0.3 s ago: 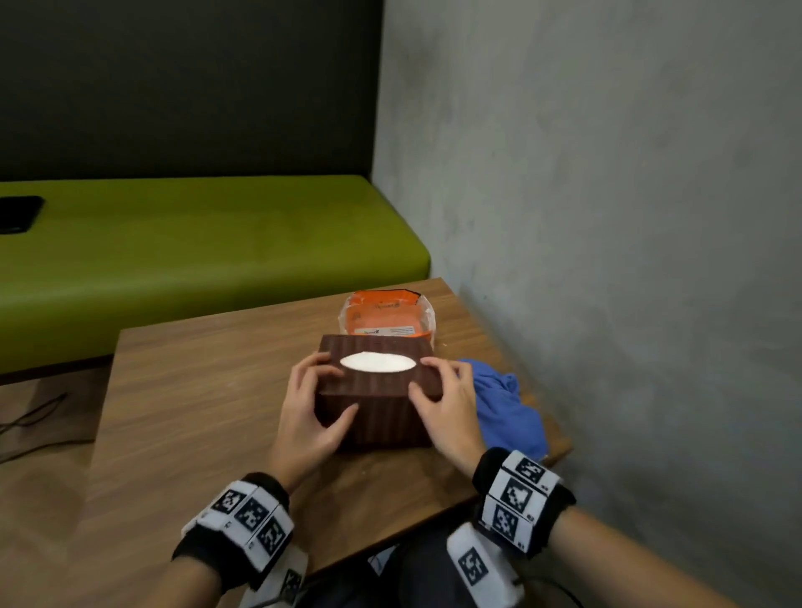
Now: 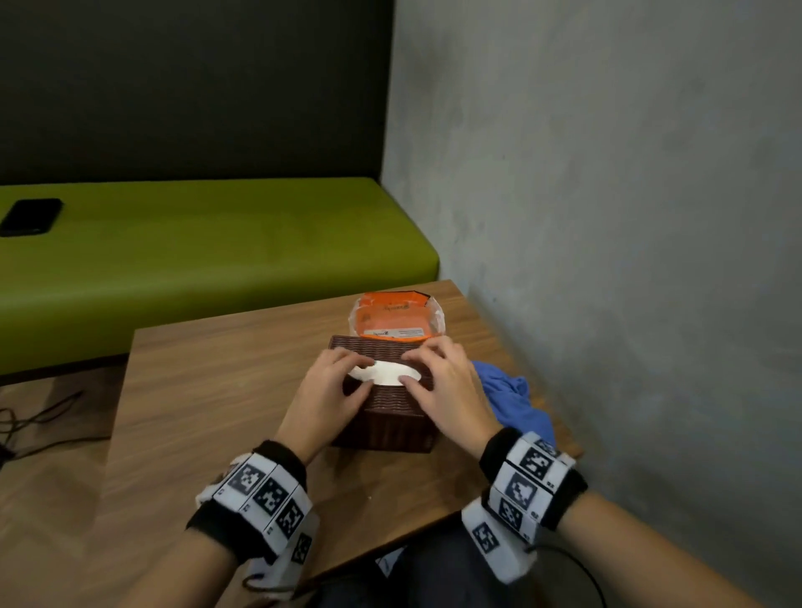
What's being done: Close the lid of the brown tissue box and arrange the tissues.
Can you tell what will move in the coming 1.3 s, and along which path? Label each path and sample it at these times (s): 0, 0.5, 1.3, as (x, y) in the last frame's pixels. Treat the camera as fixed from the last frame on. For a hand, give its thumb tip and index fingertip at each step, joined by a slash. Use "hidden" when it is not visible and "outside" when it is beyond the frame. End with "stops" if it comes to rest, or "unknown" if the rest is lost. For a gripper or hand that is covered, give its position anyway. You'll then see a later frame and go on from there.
left hand: (369, 379)/(371, 361) (371, 365)/(375, 363) (382, 352)/(377, 352)
right hand: (401, 375)/(404, 355) (392, 372)/(393, 369) (401, 350)/(406, 350)

